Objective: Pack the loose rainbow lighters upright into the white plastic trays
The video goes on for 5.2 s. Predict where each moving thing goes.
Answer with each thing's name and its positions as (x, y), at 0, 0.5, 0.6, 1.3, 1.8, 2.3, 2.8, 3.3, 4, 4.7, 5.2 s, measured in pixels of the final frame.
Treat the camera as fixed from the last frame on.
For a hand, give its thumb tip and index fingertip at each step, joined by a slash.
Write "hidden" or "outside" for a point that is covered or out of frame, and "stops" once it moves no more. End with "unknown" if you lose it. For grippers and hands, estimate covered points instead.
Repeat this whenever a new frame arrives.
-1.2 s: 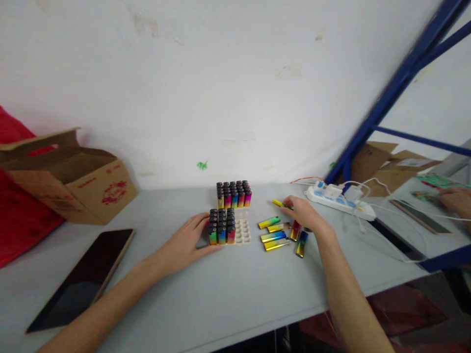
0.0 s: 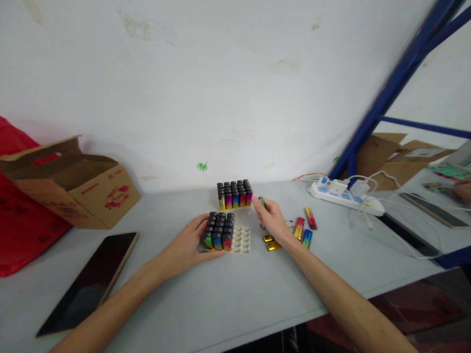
green and gold lighter: (263, 204) (257, 202) (254, 208) (238, 221) stops
green and gold lighter: hidden hidden hidden hidden (268, 220) (266, 203) (264, 197) (268, 199) (255, 209) (242, 226) (237, 226)
right hand: (249, 195)/(260, 213) (248, 197)/(251, 212) (243, 203)/(250, 215) (231, 226)/(239, 227) (274, 219)/(274, 217) (266, 190)/(266, 193) (254, 194)/(253, 198) (256, 191)/(264, 209) (245, 206)/(251, 218) (237, 230)/(248, 234) (232, 228)/(240, 226)

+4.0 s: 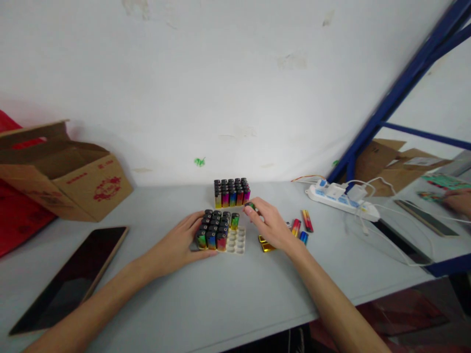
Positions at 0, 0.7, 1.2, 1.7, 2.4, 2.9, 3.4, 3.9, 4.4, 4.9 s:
green and gold lighter: (252, 209) (238, 225) (233, 225) (233, 223) (233, 225) (233, 225) (233, 225) (233, 225) (233, 225) hidden
red and gold lighter: (307, 221) (307, 221) (307, 221) (307, 221) (308, 217) (284, 184) (255, 200) (253, 215) (247, 213) (237, 228)
right hand: (242, 205)/(248, 217) (232, 229)/(243, 234) (227, 227)/(236, 226) (233, 230)/(238, 233) (305, 218)/(306, 216) (279, 181)/(282, 183) (246, 195)/(249, 207) (246, 195)/(252, 220) (240, 213)/(243, 214) (227, 230)/(239, 233)

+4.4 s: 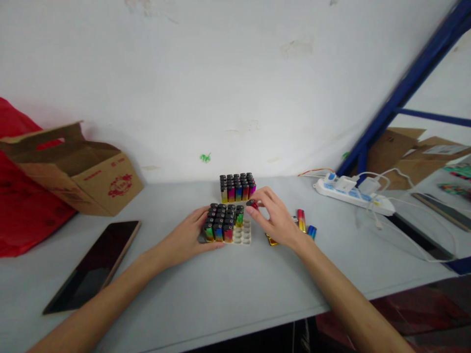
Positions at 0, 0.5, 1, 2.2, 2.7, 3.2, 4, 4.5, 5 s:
red and gold lighter: (252, 206) (243, 221) (238, 219) (239, 223) (239, 223) (239, 223) (239, 223) hidden hidden
silver and gold lighter: hidden hidden hidden (259, 201) (255, 200) (256, 201) (241, 229) stops
right hand: (245, 206)/(248, 207) (233, 224)/(244, 227) (232, 226)/(249, 229) (257, 185)/(254, 190) (243, 194)/(258, 212) (243, 195)/(252, 210) (235, 227)/(248, 234) (233, 234)/(250, 235) (293, 206)/(298, 206)

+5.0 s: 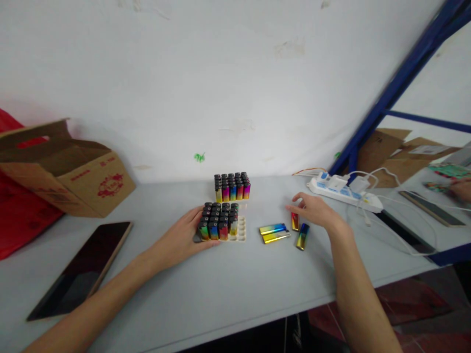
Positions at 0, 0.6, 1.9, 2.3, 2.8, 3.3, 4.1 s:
blue and gold lighter: (302, 236) (303, 238) (256, 200) (257, 203) (243, 219) (236, 230) (232, 234)
right hand: (287, 205)/(291, 205) (297, 220)/(300, 217) (248, 183)/(254, 207) (248, 186)/(255, 208) (238, 209)/(246, 211) (229, 233)/(240, 232) (283, 204)/(288, 206)

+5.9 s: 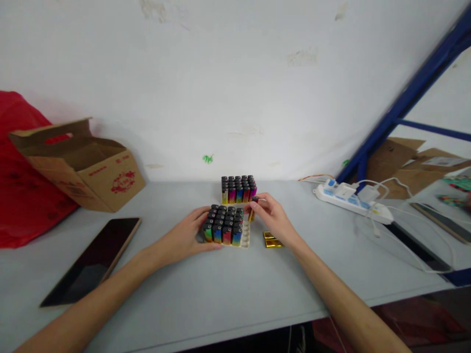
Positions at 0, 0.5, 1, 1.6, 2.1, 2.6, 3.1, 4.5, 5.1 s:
blue and gold lighter: (271, 235) (274, 234) (276, 234) (277, 200) (267, 193) (267, 206) (258, 220) (247, 221) (247, 221)
silver and gold lighter: (274, 243) (274, 243) (274, 243) (274, 243) (274, 243) (274, 243) (274, 243) (275, 206) (264, 204)
right hand: (248, 201)/(251, 204) (239, 218)/(246, 216) (281, 236)/(280, 228) (272, 196)/(276, 192) (256, 187)/(260, 192) (254, 200)/(265, 215) (249, 209)/(259, 219) (280, 199)/(280, 205) (254, 196)/(267, 216)

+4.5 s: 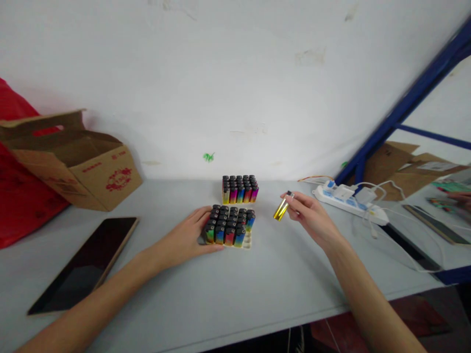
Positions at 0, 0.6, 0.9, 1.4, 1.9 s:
silver and gold lighter: (283, 207) (272, 205) (271, 208) (269, 216) (260, 222)
right hand: (284, 200)/(282, 205) (257, 196)/(269, 216) (256, 202)/(268, 221) (259, 206)/(263, 216) (251, 225)/(252, 223)

